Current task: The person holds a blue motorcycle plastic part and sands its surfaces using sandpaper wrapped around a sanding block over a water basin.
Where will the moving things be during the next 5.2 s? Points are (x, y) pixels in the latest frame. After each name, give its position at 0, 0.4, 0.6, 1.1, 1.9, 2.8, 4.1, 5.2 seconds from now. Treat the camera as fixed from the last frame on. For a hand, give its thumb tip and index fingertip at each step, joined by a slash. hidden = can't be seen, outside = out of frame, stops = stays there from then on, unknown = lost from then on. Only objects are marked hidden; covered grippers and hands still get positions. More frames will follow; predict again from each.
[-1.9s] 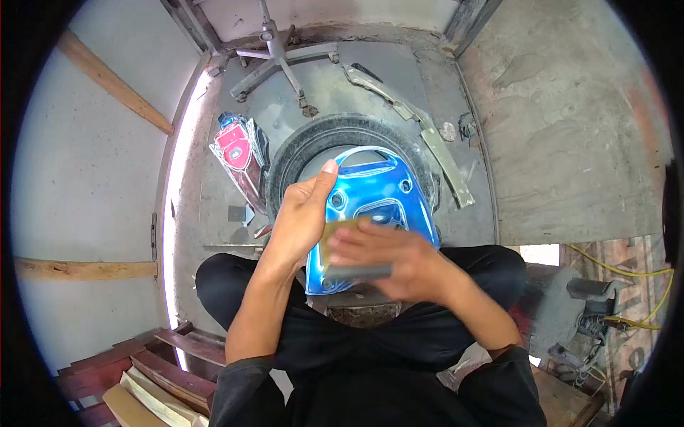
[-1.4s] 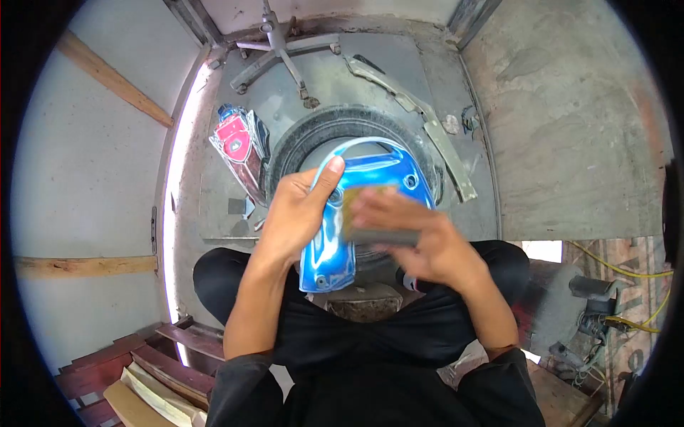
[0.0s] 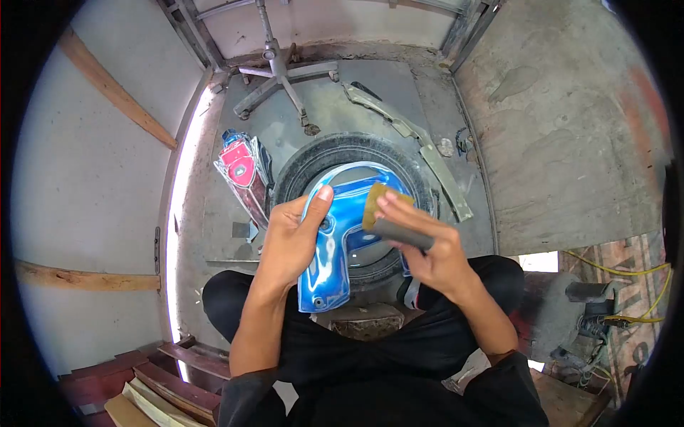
blue U-shaped motorcycle plastic part: (354, 211) (351, 212) (352, 212) (363, 215) (361, 215) (367, 220) stops
gray sandpaper with yellow sanding pad: (392, 219) (392, 218) (391, 220) (418, 192) (403, 214) (415, 216) (405, 223) (412, 220)
left hand: (325, 190)/(346, 205) (327, 188)/(346, 204) (324, 192)/(340, 212) (327, 197)/(339, 221) (337, 194)/(347, 218) (334, 194)/(350, 218) (342, 198)/(356, 216) (339, 195)/(351, 222)
right hand: (394, 241)/(379, 215) (393, 237)/(379, 212) (400, 230)/(387, 205) (408, 225)/(400, 197) (400, 231)/(393, 200) (420, 232)/(407, 209) (417, 221)/(410, 196) (411, 235)/(402, 211)

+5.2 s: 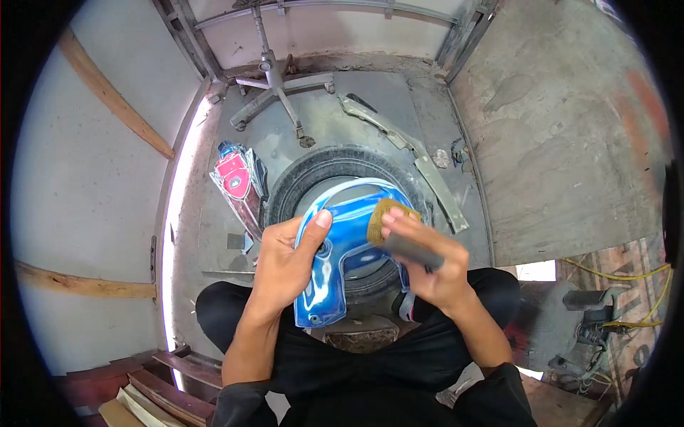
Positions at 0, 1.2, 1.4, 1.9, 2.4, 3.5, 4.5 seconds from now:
gray sandpaper with yellow sanding pad: (400, 235) (398, 220) (370, 247) (410, 211) (407, 220) (407, 205) (398, 216)
left hand: (325, 210)/(339, 236) (322, 208)/(339, 228) (318, 205)/(337, 224) (318, 207)/(336, 228) (320, 207)/(339, 226) (317, 209)/(335, 227) (310, 206)/(330, 226)
right hand: (399, 250)/(389, 226) (393, 243)/(383, 211) (374, 273)/(351, 250) (406, 229)/(401, 203) (405, 236)/(397, 216) (396, 232)/(389, 200) (397, 233)/(387, 204)

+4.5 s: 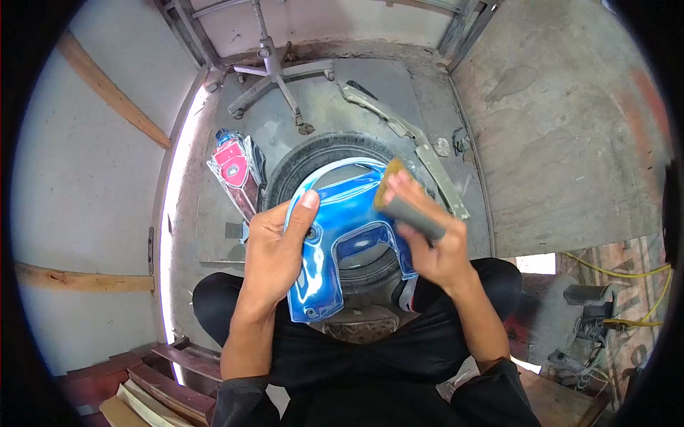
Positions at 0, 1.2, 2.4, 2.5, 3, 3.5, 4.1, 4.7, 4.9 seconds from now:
gray sandpaper with yellow sanding pad: (403, 204) (419, 189) (412, 188) (386, 227) (400, 207) (407, 192) (379, 234) (407, 190) (412, 185)
left hand: (310, 192)/(332, 214) (324, 199)/(340, 219) (321, 197)/(342, 213) (322, 192)/(343, 211) (317, 189)/(336, 209) (317, 188)/(340, 206) (312, 185)/(337, 203) (315, 191)/(337, 213) (319, 192)/(341, 211)
right hand: (402, 221)/(391, 191) (405, 220)/(403, 183) (400, 227)/(389, 192) (401, 235)/(383, 207) (399, 224)/(391, 190) (403, 215)/(399, 177) (400, 225)/(389, 191) (399, 215)/(396, 177) (393, 224)/(389, 186)

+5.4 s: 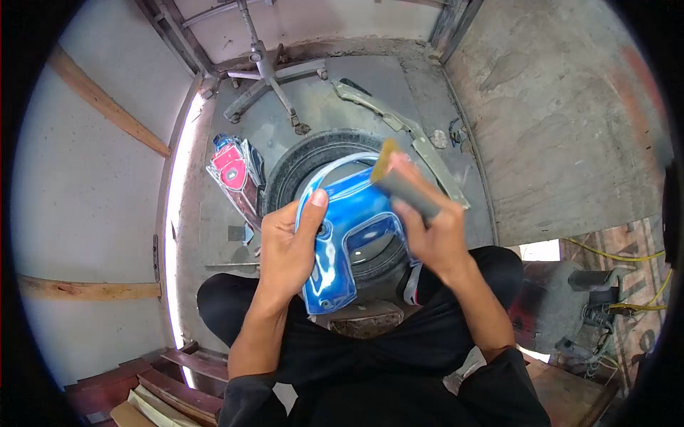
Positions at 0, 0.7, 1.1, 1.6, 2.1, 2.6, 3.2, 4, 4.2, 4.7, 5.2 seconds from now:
blue U-shaped motorcycle plastic part: (357, 208) (351, 204) (353, 207) (355, 205) (351, 207) (356, 205) (341, 203) (357, 204) (343, 200) (349, 198) (341, 193)
gray sandpaper with yellow sanding pad: (400, 183) (411, 178) (415, 171) (400, 177) (390, 192) (398, 180) (377, 202) (398, 181) (381, 203) (395, 180) (403, 175)
left hand: (317, 193)/(337, 210) (301, 188)/(327, 201) (304, 187)/(332, 206) (314, 192)/(336, 209) (315, 190)/(337, 204) (317, 190)/(337, 201) (313, 181)/(336, 195) (318, 187)/(342, 200) (308, 181)/(334, 192) (307, 187)/(332, 199) (292, 185)/(321, 191)
right hand: (394, 205)/(388, 168) (403, 207)/(393, 172) (398, 212)/(385, 178) (397, 200)/(389, 165) (392, 215)/(382, 183) (392, 210)/(383, 179) (381, 223)/(369, 189) (386, 220)/(375, 186) (384, 218)/(372, 185) (393, 216)/(376, 186) (400, 199)/(394, 165)

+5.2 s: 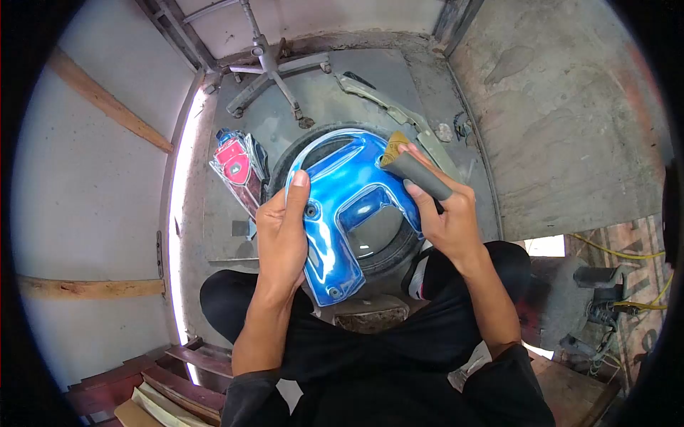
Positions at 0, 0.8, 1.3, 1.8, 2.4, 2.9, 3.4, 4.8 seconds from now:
blue U-shaped motorcycle plastic part: (347, 186) (324, 173) (340, 182) (343, 185) (342, 183) (339, 183) stops
gray sandpaper with yellow sanding pad: (410, 168) (410, 172) (414, 166) (401, 185) (412, 165) (405, 173) (393, 193) (398, 175)
left hand: (297, 177)/(326, 184) (266, 170)/(300, 172) (286, 172)/(317, 178) (294, 173)/(323, 176) (289, 177)/(317, 180) stops
right hand: (407, 192)/(401, 157) (411, 197)/(405, 160) (411, 189)/(405, 161) (403, 202)/(395, 177) (408, 187)/(402, 162) (404, 193)/(396, 168) (401, 198)/(391, 175) (397, 196)/(390, 168)

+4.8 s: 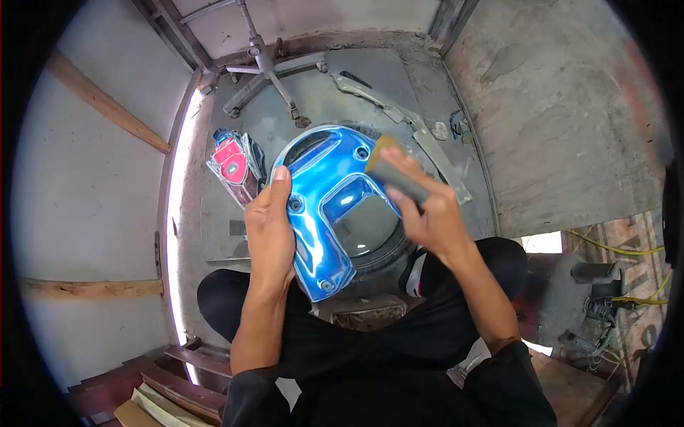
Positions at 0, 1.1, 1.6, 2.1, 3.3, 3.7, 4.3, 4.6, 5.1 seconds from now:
gray sandpaper with yellow sanding pad: (392, 171) (405, 161) (395, 173) (400, 171) (386, 198) (404, 169) (392, 170) (401, 164) (421, 156)
left hand: (280, 172)/(309, 177) (284, 175)/(312, 179) (282, 174)/(309, 179) (282, 171)/(309, 173) (276, 170)/(307, 174) (273, 174)/(302, 178) (275, 173)/(305, 180) (278, 173)/(306, 176) (261, 171)/(292, 172)
right hand: (391, 192)/(384, 164) (397, 194)/(389, 164) (394, 200)/(385, 164) (397, 195)/(389, 164) (393, 215)/(378, 190) (403, 189)/(393, 165) (390, 198)/(378, 177) (397, 195)/(389, 171) (408, 172)/(402, 168)

